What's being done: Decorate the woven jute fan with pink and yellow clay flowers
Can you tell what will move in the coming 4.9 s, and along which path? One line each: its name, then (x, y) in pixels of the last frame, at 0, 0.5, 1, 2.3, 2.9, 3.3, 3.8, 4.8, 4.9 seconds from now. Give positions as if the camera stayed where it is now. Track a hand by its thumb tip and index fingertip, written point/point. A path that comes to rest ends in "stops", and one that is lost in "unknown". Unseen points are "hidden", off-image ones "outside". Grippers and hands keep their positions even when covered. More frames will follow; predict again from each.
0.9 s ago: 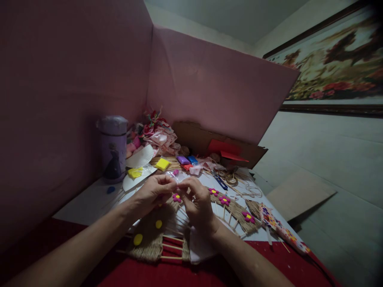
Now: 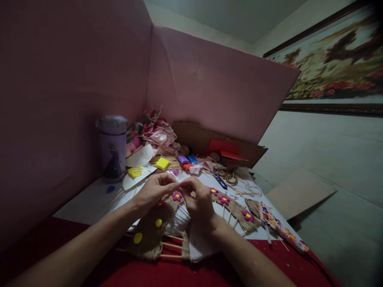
pink clay lump: (170, 182) (166, 181) hidden hidden hidden (164, 185) (164, 186) (164, 188) (171, 183)
left hand: (179, 183)/(176, 188) (179, 183)/(175, 192) (178, 184)/(174, 191) (168, 174)/(169, 177) (172, 180)/(173, 180) (172, 180)/(174, 179) (174, 180)/(172, 187) (173, 179)/(173, 185) (173, 178)/(174, 186)

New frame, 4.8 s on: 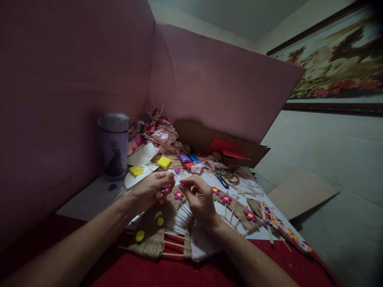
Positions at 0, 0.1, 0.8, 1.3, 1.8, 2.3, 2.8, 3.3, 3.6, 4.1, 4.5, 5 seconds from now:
pink clay lump: (166, 187) (172, 181) (163, 192) hidden hidden hidden hidden hidden hidden hidden hidden hidden
small pink clay petal: (181, 183) (180, 183) (176, 185) (179, 183) (178, 185) (178, 186) (166, 201) (164, 205) stops
left hand: (175, 177)/(175, 184) (174, 176)/(176, 184) (176, 184)/(176, 182) (177, 184)/(177, 182) (177, 180)/(173, 189) (173, 177)/(171, 182) (149, 195)/(155, 195) (156, 199)/(158, 195) stops
right hand: (183, 186)/(181, 186) (182, 185)/(181, 187) (185, 184)/(183, 186) (184, 185)/(181, 188) (179, 188)/(177, 187) (179, 189)/(178, 189) (171, 204)/(169, 205) (168, 208)/(167, 208) (168, 208)/(167, 209) (168, 209)/(168, 210) (169, 208)/(170, 210) (173, 209)/(166, 209)

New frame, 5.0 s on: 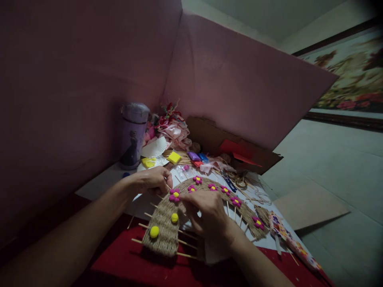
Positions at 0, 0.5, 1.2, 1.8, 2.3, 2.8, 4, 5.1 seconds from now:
right hand: (186, 205)/(179, 203) (183, 213)/(174, 205) (185, 199)/(187, 196) (177, 197)/(186, 179) (177, 200)/(186, 180) (179, 197)/(187, 178) (176, 193)/(183, 174) (175, 200)/(174, 193)

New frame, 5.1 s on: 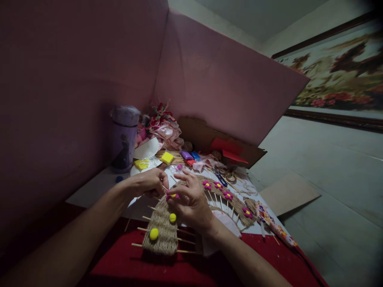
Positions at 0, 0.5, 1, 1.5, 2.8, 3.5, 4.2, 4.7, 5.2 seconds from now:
pink clay lump: hidden hidden hidden hidden hidden hidden hidden (165, 167) (182, 181)
left hand: (166, 193)/(166, 189) (166, 193)/(167, 188) (165, 193)/(166, 189) (166, 193)/(167, 188) (166, 194)/(167, 189) (165, 193)/(166, 190) (162, 192)/(166, 189) (171, 173)/(172, 168) (182, 181)/(182, 177)
right hand: (171, 200)/(170, 193) (170, 199)/(168, 197) (170, 194)/(171, 184) (180, 187)/(179, 181) (171, 201)/(177, 185) (177, 192)/(181, 182) (186, 178)/(188, 173) (191, 183)/(190, 179) (186, 188)/(187, 180)

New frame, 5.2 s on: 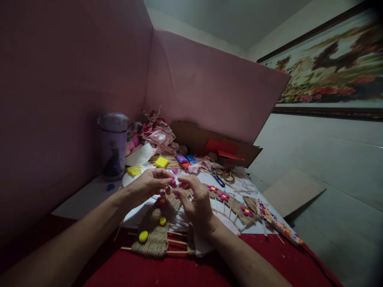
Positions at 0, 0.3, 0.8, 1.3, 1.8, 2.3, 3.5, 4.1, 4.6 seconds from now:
pink clay lump: (173, 183) (175, 189) (175, 188) (171, 190) (170, 177) hidden (164, 187) hidden hidden
left hand: (173, 182)/(173, 179) (176, 187)/(176, 185) (177, 188)/(175, 186) (175, 190)/(172, 187) (171, 173)/(172, 178) (174, 179)/(171, 185) (172, 180)/(173, 177) (160, 183)/(159, 185) (150, 196)/(155, 196)
right hand: (177, 190)/(177, 182) (177, 190)/(176, 189) (177, 191)/(174, 189) (176, 192)/(172, 192) (185, 181)/(182, 188) (185, 183)/(184, 186) (187, 180)/(182, 185) (183, 184)/(181, 185) (181, 185)/(180, 184)

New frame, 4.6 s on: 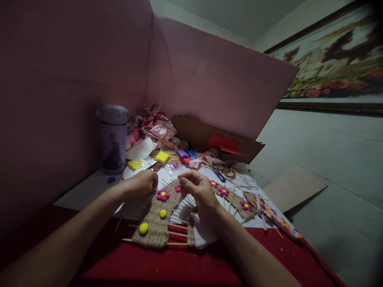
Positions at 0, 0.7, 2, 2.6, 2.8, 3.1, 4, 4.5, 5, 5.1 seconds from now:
woven jute fan: (193, 206) (199, 198) stops
small pink clay petal: (164, 199) (171, 190) stops
small pink clay petal: (180, 177) (180, 179) (174, 207) stops
left hand: (150, 189)/(155, 189) (162, 185)/(163, 185) (167, 183)/(166, 184) (168, 183)/(168, 184) (168, 183)/(168, 184) (168, 184)/(168, 185) (167, 184)/(165, 184) stops
right hand: (181, 179)/(180, 178) (180, 182)/(180, 180) (174, 209)/(177, 209) (180, 210)/(173, 205) (177, 214)/(170, 209) (180, 211)/(173, 205) (176, 219)/(172, 208) (179, 215)/(173, 206) (168, 225)/(167, 209) (171, 222)/(169, 209)

